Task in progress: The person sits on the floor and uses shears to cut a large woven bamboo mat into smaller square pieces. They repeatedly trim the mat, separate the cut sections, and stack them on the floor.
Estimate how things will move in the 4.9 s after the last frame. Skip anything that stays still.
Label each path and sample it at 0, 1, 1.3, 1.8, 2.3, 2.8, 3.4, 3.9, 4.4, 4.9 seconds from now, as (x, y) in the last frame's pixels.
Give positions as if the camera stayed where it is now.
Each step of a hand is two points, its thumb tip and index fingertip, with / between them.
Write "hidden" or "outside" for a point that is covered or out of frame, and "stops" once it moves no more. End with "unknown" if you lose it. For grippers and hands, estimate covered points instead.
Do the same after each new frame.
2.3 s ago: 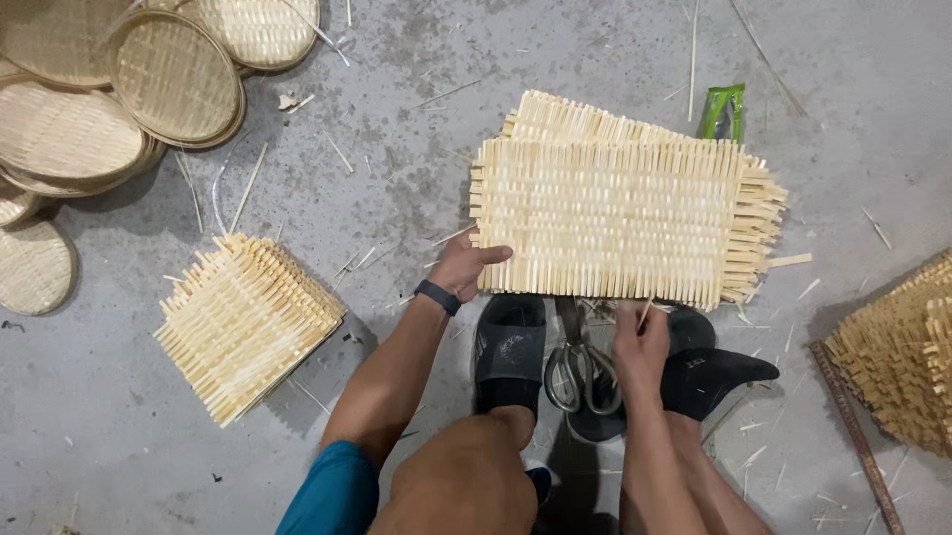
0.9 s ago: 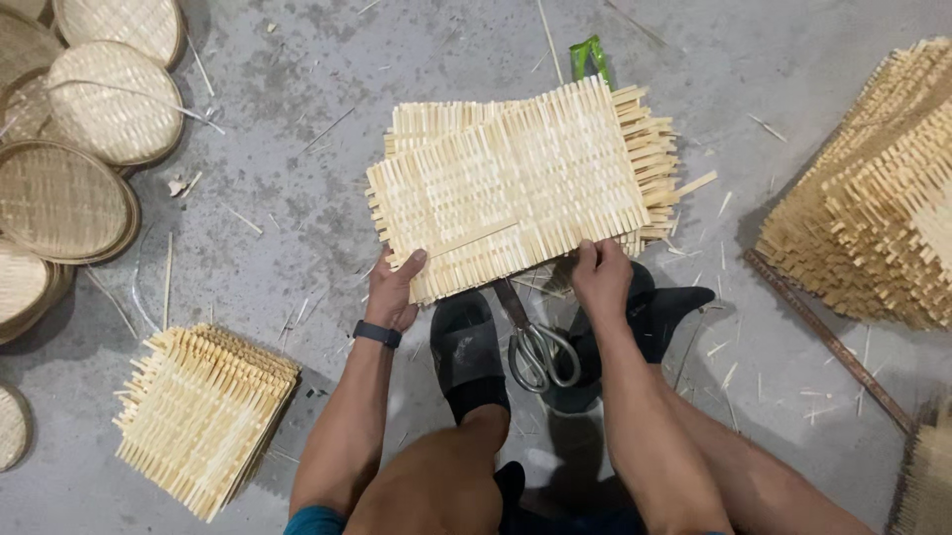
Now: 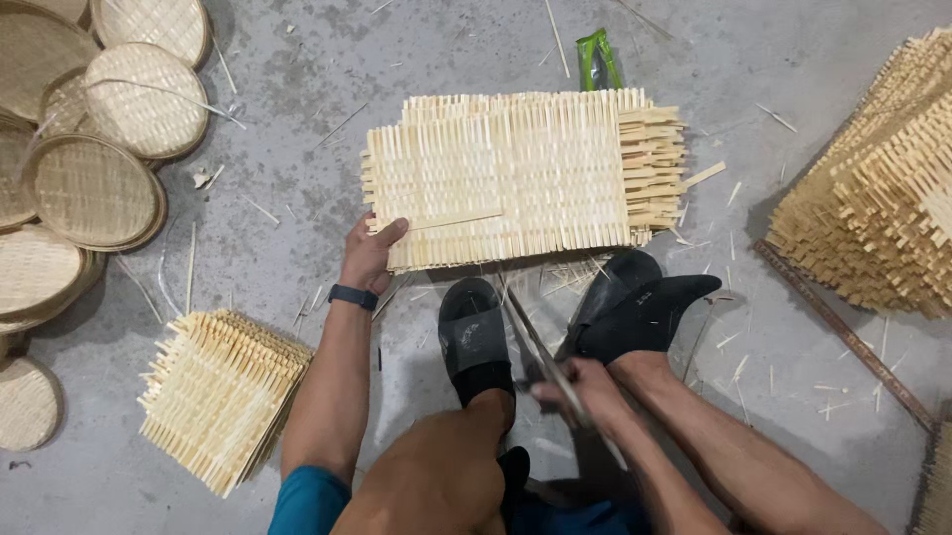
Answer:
metal shears: (553, 372) (522, 306) (519, 305) (519, 310) (508, 292) (501, 273) (505, 260) (509, 236) (511, 218) (521, 239)
bamboo measuring strip: (451, 220) (437, 229) (425, 256) (420, 226) stops
woven bamboo mat: (503, 186) (489, 196) (480, 218) (482, 211) (498, 191) (502, 193) (496, 195) (552, 189) stops
left hand: (403, 220)/(395, 206) (405, 221)/(400, 203) (396, 220)/(394, 204) (467, 236)/(471, 233) (464, 239)/(465, 243) (462, 243)/(462, 239) (462, 242)/(461, 239) (461, 246)/(465, 241) (461, 248)/(467, 244) (448, 256)/(454, 248)
right hand: (541, 382)/(553, 385) (504, 313)/(511, 332) (501, 323)/(508, 331) (497, 326)/(503, 339) (497, 308)/(502, 321) (492, 285)/(495, 297) (493, 276)/(498, 288) (505, 262)/(500, 278) (503, 245)/(503, 260) (498, 262)/(503, 255)

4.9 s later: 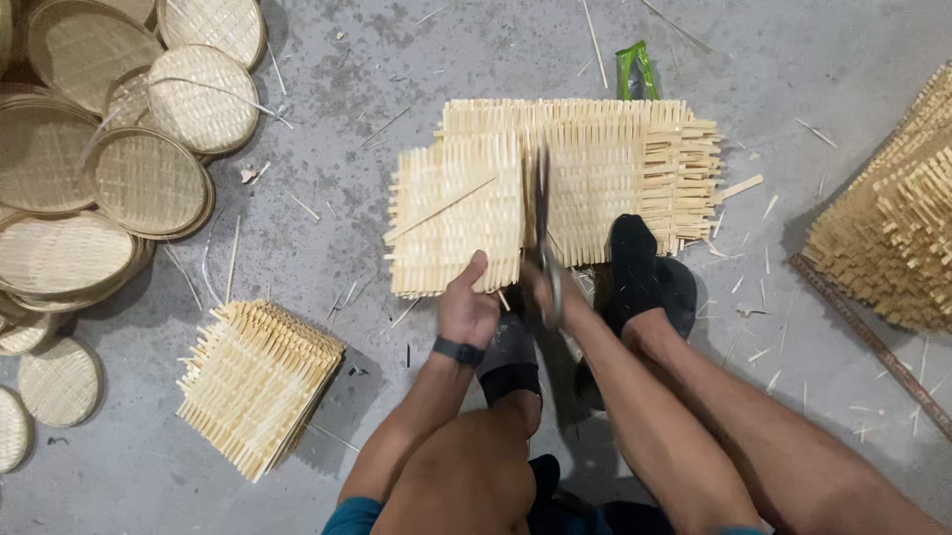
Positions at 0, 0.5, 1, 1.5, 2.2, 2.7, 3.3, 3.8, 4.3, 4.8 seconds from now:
metal shears: (546, 245) (545, 337) (545, 344) stops
bamboo measuring strip: (442, 210) (442, 210) (694, 245) (606, 276) (658, 277) (649, 339) (675, 342) (675, 341) (582, 281) (579, 285)
woven bamboo mat: (592, 193) (592, 193) (592, 193) (528, 186) (634, 174) (442, 164) hidden hidden hidden hidden
square woven bamboo piece: (457, 214) (440, 213) (533, 268) (606, 184) (552, 170) (361, 181) (187, 406) (223, 403) (242, 402) (242, 402)
woven bamboo mat: (506, 116) (506, 116) (506, 116) (506, 116) (506, 116) (506, 116) (506, 116) (506, 116) (506, 116) (483, 192)
left hand: (477, 258)/(482, 250) (436, 279)/(424, 245) (479, 302)/(487, 258) (507, 167)/(512, 188) (498, 207)/(488, 189) (342, 228)/(318, 226) (232, 433)/(232, 423) (262, 417)/(286, 407) (443, 230)/(427, 220) (460, 225)/(429, 209)
right hand: (525, 265)/(529, 259) (557, 348)/(574, 330) (628, 279)/(644, 255) (615, 237)/(609, 239) (587, 281)/(609, 269) (662, 282)/(641, 293) (683, 301)/(674, 293) (676, 308)/(667, 309) (576, 274)/(563, 287) (569, 275)/(562, 287)

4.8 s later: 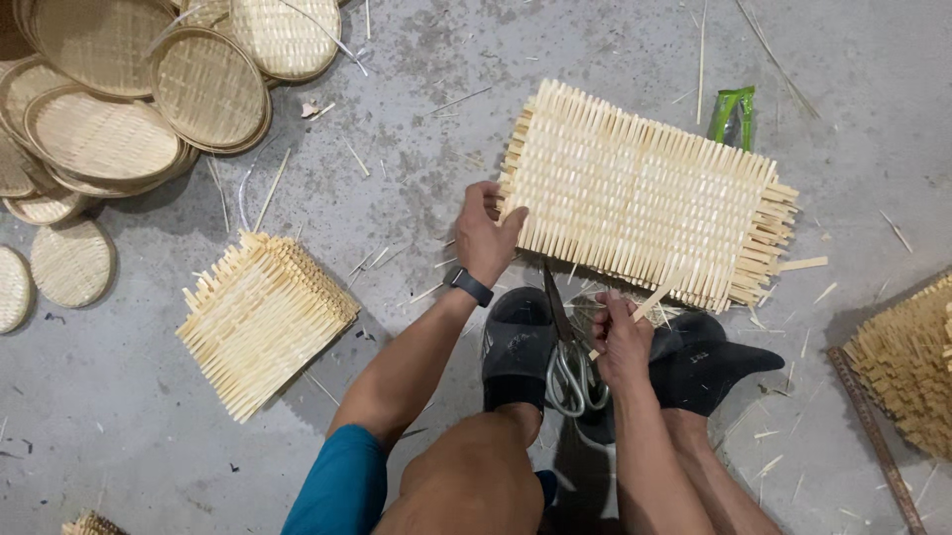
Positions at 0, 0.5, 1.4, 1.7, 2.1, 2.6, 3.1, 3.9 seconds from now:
bamboo measuring strip: (643, 309) (637, 311) (699, 314) (684, 302) (686, 295) (736, 341) (692, 296) (651, 332)
woven bamboo mat: (643, 196) (636, 197) (661, 204) (643, 203) (650, 199) (703, 218) (660, 196) (661, 198)
left hand: (522, 212)/(494, 188) (519, 215)/(488, 185) (519, 199)/(499, 191) (516, 197)/(494, 183) (527, 202)/(522, 181) (568, 231)/(555, 210) (527, 200)/(510, 183) (543, 202)/(532, 179)
right hand: (613, 292)/(602, 302) (608, 297)/(596, 303) (665, 275)/(666, 284) (648, 267)/(649, 271) (658, 266)/(651, 275) (715, 305)/(719, 302) (654, 265)/(662, 270) (679, 294)/(666, 302)

